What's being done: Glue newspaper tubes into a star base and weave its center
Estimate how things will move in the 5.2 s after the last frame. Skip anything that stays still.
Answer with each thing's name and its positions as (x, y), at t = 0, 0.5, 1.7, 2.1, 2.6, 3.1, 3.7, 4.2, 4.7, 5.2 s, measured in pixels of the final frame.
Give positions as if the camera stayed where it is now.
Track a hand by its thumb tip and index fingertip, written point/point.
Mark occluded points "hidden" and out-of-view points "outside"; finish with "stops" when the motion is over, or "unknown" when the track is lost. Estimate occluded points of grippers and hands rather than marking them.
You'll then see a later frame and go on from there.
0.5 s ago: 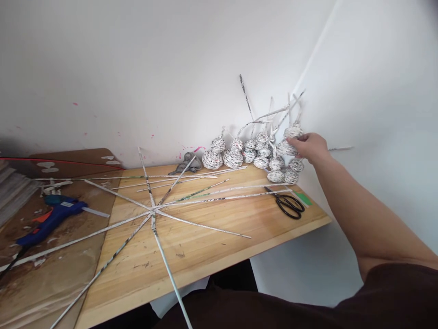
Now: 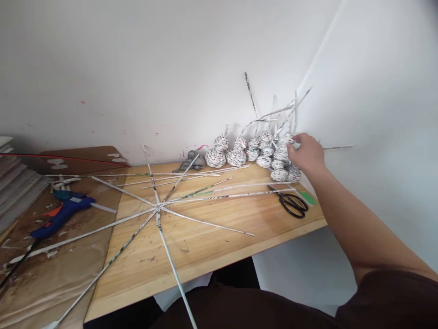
newspaper tube star base: (158, 207) (158, 207) (157, 208) (161, 206) (166, 204) stops
right hand: (290, 146)/(294, 141) (239, 200)/(239, 204) (201, 253)/(192, 252) (202, 250)/(192, 243) (191, 209)/(189, 209) (165, 193)/(171, 197) (163, 197)/(168, 201) (163, 197)/(167, 201) (163, 203)/(164, 205) (163, 206)/(162, 205)

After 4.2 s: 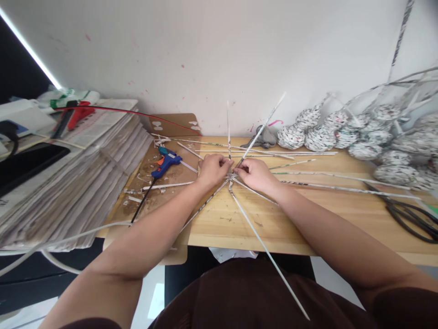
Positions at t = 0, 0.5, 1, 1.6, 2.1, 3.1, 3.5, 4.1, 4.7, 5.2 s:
newspaper tube star base: (231, 175) (231, 176) (231, 177) (230, 180) (240, 170) (242, 167) (237, 168) (235, 168) (246, 161) (250, 164)
left hand: (232, 161)/(228, 167) (232, 162)/(228, 168) (231, 162)/(228, 168) (231, 162)/(227, 167) (232, 155)/(230, 168) (242, 168)/(241, 167) (239, 164)/(236, 167) (241, 165)/(233, 171) (243, 164)/(240, 154) (239, 161)/(237, 165)
right hand: (235, 169)/(237, 174) (233, 175)/(233, 177) (233, 177)/(231, 177) (234, 179)/(231, 182) (241, 167)/(242, 168) (250, 165)/(249, 167) (246, 165)/(245, 169) (246, 167)/(243, 171) (258, 160)/(255, 161) (248, 161)/(255, 165)

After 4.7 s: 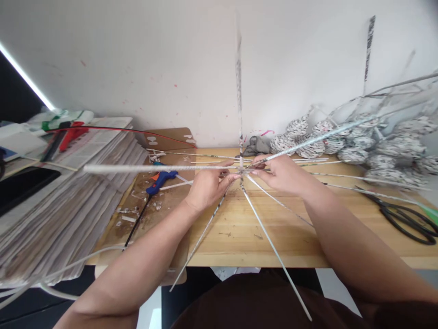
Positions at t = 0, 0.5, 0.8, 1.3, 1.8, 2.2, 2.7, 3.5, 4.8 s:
newspaper tube star base: (242, 172) (245, 175) (239, 181) (238, 181) (235, 176) (231, 172) (228, 153) (226, 126) (227, 163)
left hand: (238, 177)/(235, 166) (234, 174)/(232, 177) (239, 179)/(237, 178) (240, 180)/(238, 183) (237, 178)/(238, 177) (235, 173)/(234, 174) (231, 151)/(229, 156) (232, 115)/(225, 124) (230, 162)/(225, 161)
right hand: (253, 171)/(250, 172) (243, 173)/(250, 177) (238, 179)/(242, 184) (245, 177)/(245, 181) (246, 176)/(243, 178) (254, 160)/(250, 163) (254, 167)/(249, 167) (224, 196)/(219, 180) (236, 189)/(239, 189)

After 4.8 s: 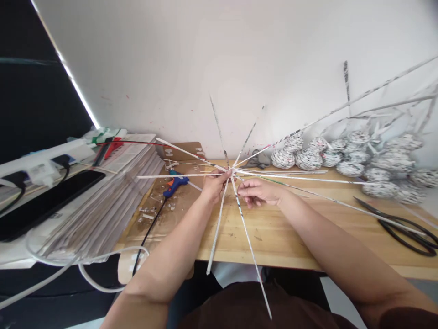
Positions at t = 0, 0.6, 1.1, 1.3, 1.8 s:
newspaper tube star base: (231, 171) (239, 175) (243, 177) stops
left hand: (234, 170)/(230, 170) (242, 176)/(237, 174) (244, 177)/(242, 177) stops
right hand: (239, 193)/(241, 194) (245, 171)/(246, 171) (247, 168)/(250, 168) (247, 168)/(255, 164) (245, 169)/(250, 170)

